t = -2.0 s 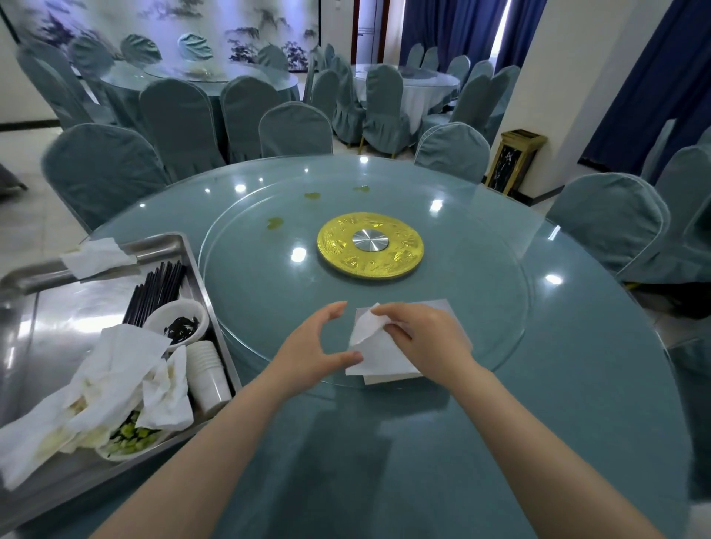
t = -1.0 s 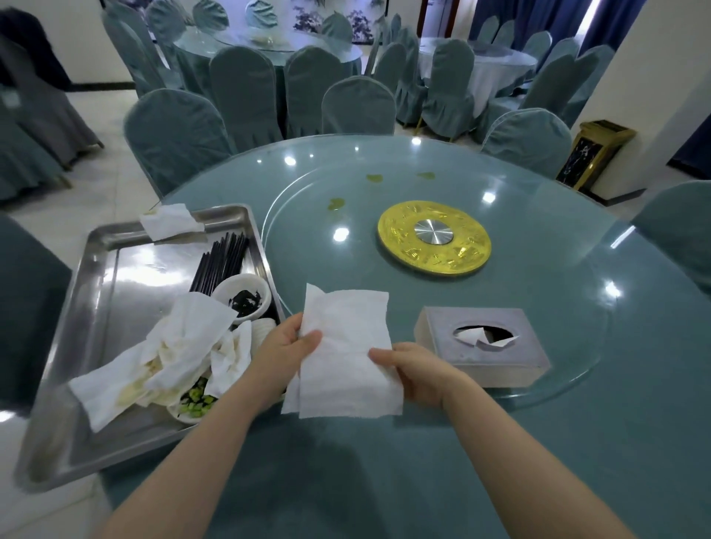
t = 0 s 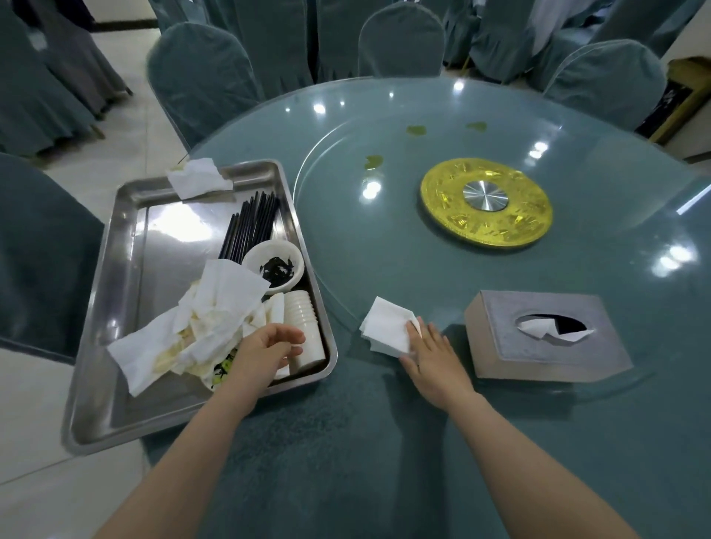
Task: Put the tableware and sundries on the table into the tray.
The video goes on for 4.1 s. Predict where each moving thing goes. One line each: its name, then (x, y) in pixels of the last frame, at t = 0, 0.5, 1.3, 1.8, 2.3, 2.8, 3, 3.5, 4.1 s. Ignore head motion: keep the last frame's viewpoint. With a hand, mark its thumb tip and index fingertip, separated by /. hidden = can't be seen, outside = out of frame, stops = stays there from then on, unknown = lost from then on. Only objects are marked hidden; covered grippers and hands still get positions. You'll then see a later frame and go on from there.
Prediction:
white paper towel: (390, 327) (491, 307) (508, 337) (576, 358) (529, 320) (473, 279) (468, 289) (511, 316) (516, 355)
glass turntable with gold center: (485, 197) (487, 198) (493, 197) stops
left hand: (286, 348)/(300, 338) (316, 352)/(332, 343) (345, 350)/(364, 342) (385, 319)/(343, 268) (413, 333)/(363, 273) (419, 339)/(370, 278) (419, 338)/(370, 277) (427, 320)/(401, 300) (396, 319)/(347, 267)
right hand: (402, 352)/(409, 320) (494, 336)/(500, 323) (486, 355)/(489, 354) (540, 366)/(536, 369) (500, 327)/(504, 320) (453, 291)/(455, 277) (449, 305)/(451, 283) (491, 332)/(492, 309) (505, 363)/(491, 354)

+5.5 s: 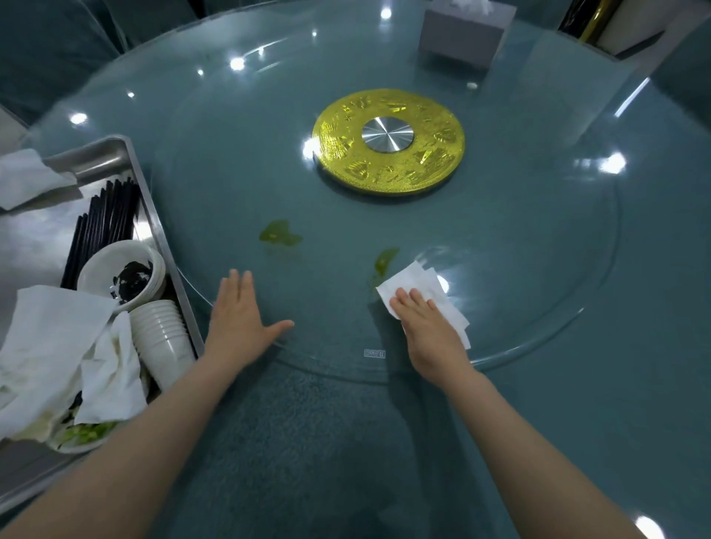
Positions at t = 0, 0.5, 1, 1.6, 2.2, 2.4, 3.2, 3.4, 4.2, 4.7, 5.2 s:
white paper towel: (423, 300) (457, 265) (386, 296) (464, 289) (370, 272) (375, 295) (275, 320) (208, 322) (15, 411) stops
stainless steel tray: (72, 295) (72, 295) (72, 295) (72, 295) (72, 295) (72, 295) (72, 295) (72, 295) (72, 295) (88, 300) (83, 344)
left hand: (292, 321)/(242, 270) (296, 333)/(241, 275) (306, 346)/(268, 287) (299, 331)/(249, 268) (318, 347)/(307, 299) (291, 339)/(288, 305) (114, 372)/(127, 342) (44, 398)/(58, 366) outside outside outside
right hand: (412, 318)/(394, 291) (443, 266)/(434, 255) (373, 311)/(354, 295) (452, 288)/(444, 273) (352, 287)/(341, 272) (361, 315)/(344, 303) (261, 316)/(245, 314) (181, 331)/(153, 326) (78, 321)/(48, 311) (194, 322)/(181, 311) (208, 379)/(199, 346)

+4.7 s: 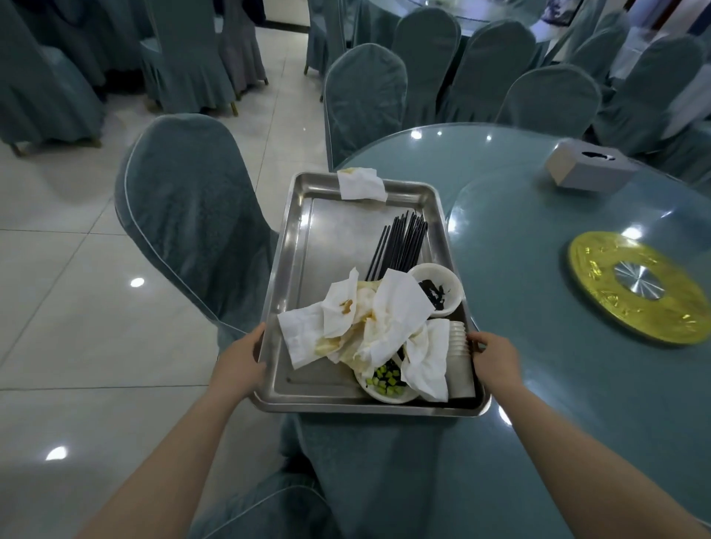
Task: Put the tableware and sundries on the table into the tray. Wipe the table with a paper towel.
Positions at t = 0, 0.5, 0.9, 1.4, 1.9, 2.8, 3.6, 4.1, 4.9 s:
stainless steel tray: (369, 284) (362, 315) (361, 323) (355, 329) (354, 324) (360, 323) (360, 381) (450, 443) outside
small stained white napkin: (361, 184) (361, 184) (361, 184) (361, 184) (363, 209) (375, 255) stops
left hand: (267, 358)/(271, 318) (251, 409)/(261, 372) (286, 337)/(284, 305) (360, 254)/(363, 227) (373, 235)/(365, 211) (277, 317)/(265, 286) (253, 425)/(247, 374) (344, 510)/(340, 445) outside
right hand: (480, 351)/(465, 337) (481, 401)/(474, 370) (467, 331)/(464, 316) (440, 269)/(438, 249) (442, 269)/(434, 255) (465, 346)/(457, 310) (490, 410)/(494, 378) outside/(673, 509) unknown

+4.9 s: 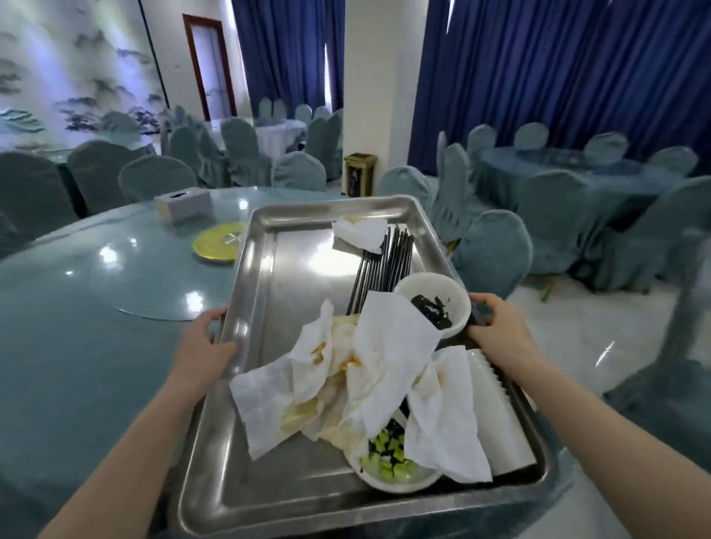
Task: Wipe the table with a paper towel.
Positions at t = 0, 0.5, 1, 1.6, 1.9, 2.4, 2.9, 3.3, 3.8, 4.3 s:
stainless steel tray: (347, 339) (535, 392) outside outside outside hidden hidden hidden hidden hidden
left hand: (233, 350)/(231, 312) (410, 337)/(419, 301) (664, 419)/(706, 383) outside outside unknown
right hand: (465, 331)/(462, 298) outside outside unknown

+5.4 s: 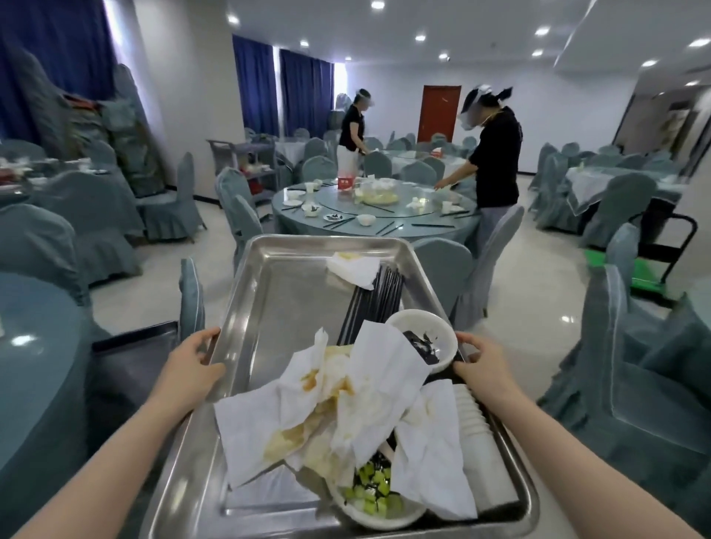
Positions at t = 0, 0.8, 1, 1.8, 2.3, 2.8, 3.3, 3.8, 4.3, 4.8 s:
stainless steel tray: (336, 367) (272, 234) (257, 221) (193, 200) (149, 193) (142, 183) (155, 167) (182, 152) (203, 144) (229, 140)
left hand: (221, 369)/(221, 327) (215, 243)/(207, 228) (204, 229)/(198, 216) (160, 210)/(146, 201) (112, 200)/(99, 191) (109, 188)/(99, 180) (125, 169)/(121, 163) (161, 151)/(158, 146) (186, 142)/(184, 138) (213, 139)/(213, 135)
right hand: (457, 374)/(446, 339) (329, 225)/(324, 214) (309, 214)/(304, 204) (230, 193)/(224, 187) (186, 188)/(180, 181) (176, 179)/(170, 174) (185, 166)/(183, 161) (207, 154)/(206, 150) (223, 146)/(223, 141) (244, 141)/(245, 137)

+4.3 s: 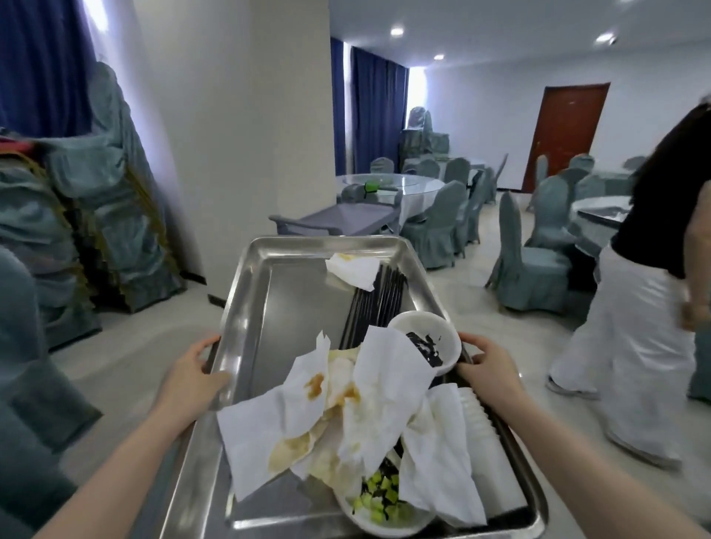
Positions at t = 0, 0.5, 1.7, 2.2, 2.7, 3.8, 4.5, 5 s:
stainless steel tray: (338, 370) (384, 255) (365, 205) (358, 209) (359, 210) (359, 200) (334, 201) (333, 201)
left hand: (233, 373)/(225, 336) (325, 254)/(323, 235) (335, 204)/(334, 198) (330, 208)/(325, 202) (330, 210)/(325, 205) (322, 214)/(319, 212) (309, 208)/(308, 203) (312, 209)/(312, 203)
right hand: (458, 373)/(450, 337) (446, 259)/(446, 243) (396, 207)/(395, 199) (386, 210)/(386, 204) (386, 211)/(388, 207) (390, 212)/(387, 213) (359, 207)/(357, 225) (353, 214)/(354, 222)

